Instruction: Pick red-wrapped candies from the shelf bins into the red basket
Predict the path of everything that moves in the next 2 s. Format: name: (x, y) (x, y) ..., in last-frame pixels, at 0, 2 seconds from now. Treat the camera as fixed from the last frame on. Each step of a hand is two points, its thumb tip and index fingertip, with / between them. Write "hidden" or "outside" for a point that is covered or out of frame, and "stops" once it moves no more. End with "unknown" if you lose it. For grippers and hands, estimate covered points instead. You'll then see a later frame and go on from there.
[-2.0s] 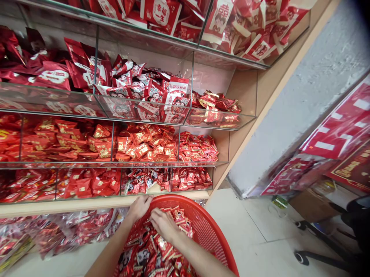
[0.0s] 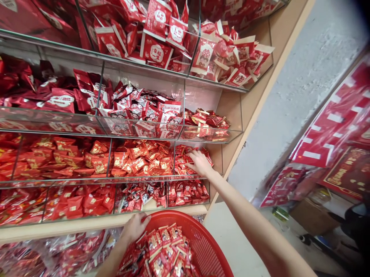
right hand: (187, 164)/(187, 155) (198, 161)/(194, 161)

